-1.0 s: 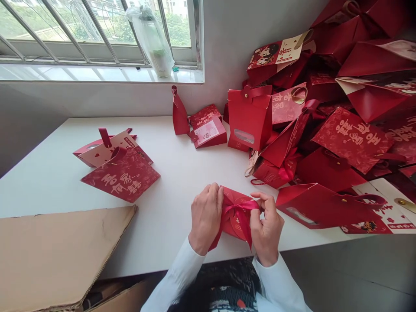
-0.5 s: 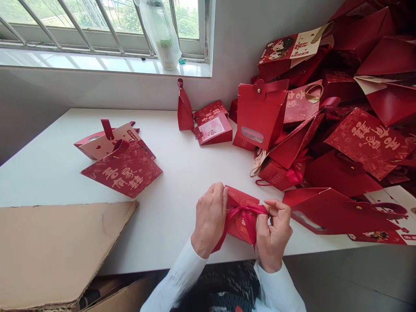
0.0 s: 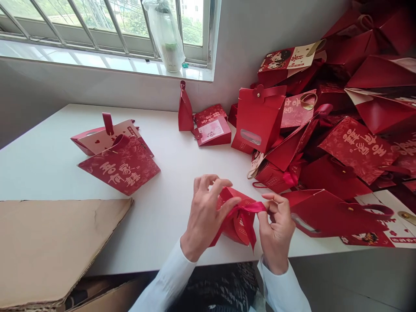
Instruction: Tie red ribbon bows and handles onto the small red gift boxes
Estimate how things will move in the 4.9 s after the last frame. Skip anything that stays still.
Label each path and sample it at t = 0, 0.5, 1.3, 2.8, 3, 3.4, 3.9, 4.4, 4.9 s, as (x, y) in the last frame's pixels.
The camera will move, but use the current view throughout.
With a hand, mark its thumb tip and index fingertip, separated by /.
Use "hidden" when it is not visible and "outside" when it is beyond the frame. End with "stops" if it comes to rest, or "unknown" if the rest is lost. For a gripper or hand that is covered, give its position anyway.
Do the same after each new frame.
left hand: (238, 196)/(233, 191) (242, 207)/(240, 212) (242, 207)/(237, 214) (225, 185)/(227, 181) (227, 188)/(226, 178) (223, 227)/(217, 227) (219, 241)/(210, 237) (223, 199)/(222, 196) (220, 206)/(230, 203)
right hand: (261, 208)/(263, 198) (258, 204)/(260, 190) (253, 200)/(255, 187) (261, 215)/(262, 207) (263, 210)/(265, 202) (254, 193)/(248, 194) stops

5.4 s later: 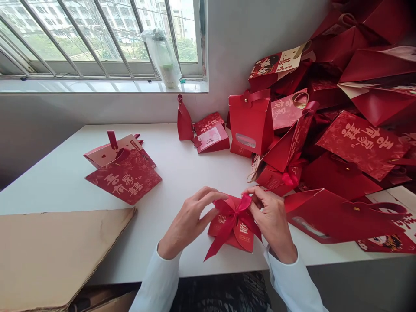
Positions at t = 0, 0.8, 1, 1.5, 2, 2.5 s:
small red gift box with ribbon bow: (233, 222) (234, 223) (235, 223) (235, 223) (236, 227) (239, 231)
left hand: (218, 205)/(231, 200) (220, 193)/(225, 193) (221, 194)/(233, 197) (219, 194)/(232, 196) (233, 218)/(240, 215) (239, 213)/(242, 216)
right hand: (249, 198)/(242, 198) (253, 200)/(245, 198) (250, 200)/(244, 199) (253, 200)/(247, 200) (258, 220)/(259, 208) (248, 239)/(248, 224)

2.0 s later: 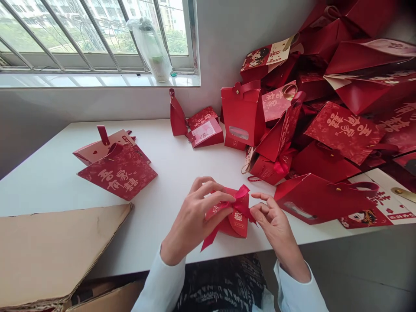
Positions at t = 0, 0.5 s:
right hand: (251, 206)/(252, 196) (242, 223)/(242, 211)

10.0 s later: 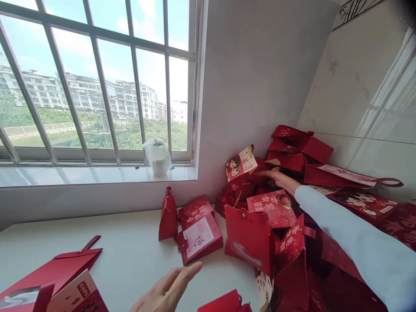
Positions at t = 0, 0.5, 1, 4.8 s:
red box with bow and gold emblem: hidden hidden (224, 184) outside
red windowed gift bag with gold stud: (249, 239) (249, 239) (249, 239) (157, 209)

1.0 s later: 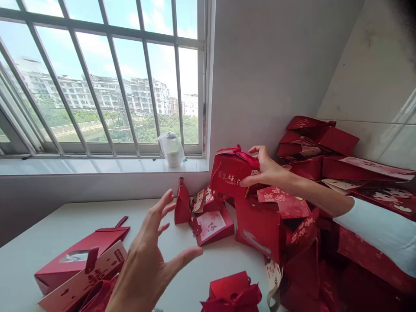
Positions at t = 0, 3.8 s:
red box with bow and gold emblem: (233, 173) (164, 278)
red windowed gift bag with gold stud: (259, 228) (172, 195)
left hand: (196, 238)/(172, 193) (179, 195)/(182, 196)

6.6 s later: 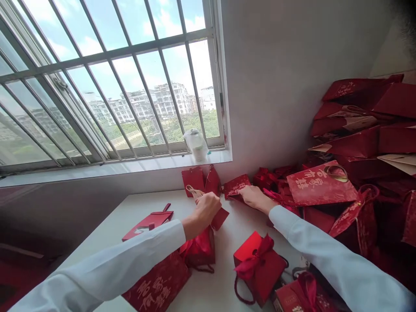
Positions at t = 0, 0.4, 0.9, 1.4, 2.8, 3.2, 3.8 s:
red and cream cartoon couple box: (227, 194) (225, 214) (235, 226) (233, 226) (238, 198) (240, 203) (190, 194)
red gift box with pink panel: (237, 189) (234, 190) (236, 187) (237, 180) stops
right hand: (237, 199)/(238, 196) (232, 195)/(227, 196) (233, 191)/(232, 186) (235, 180)/(235, 178) (239, 185)/(240, 181) (236, 192)/(237, 187) (187, 189)/(188, 183)

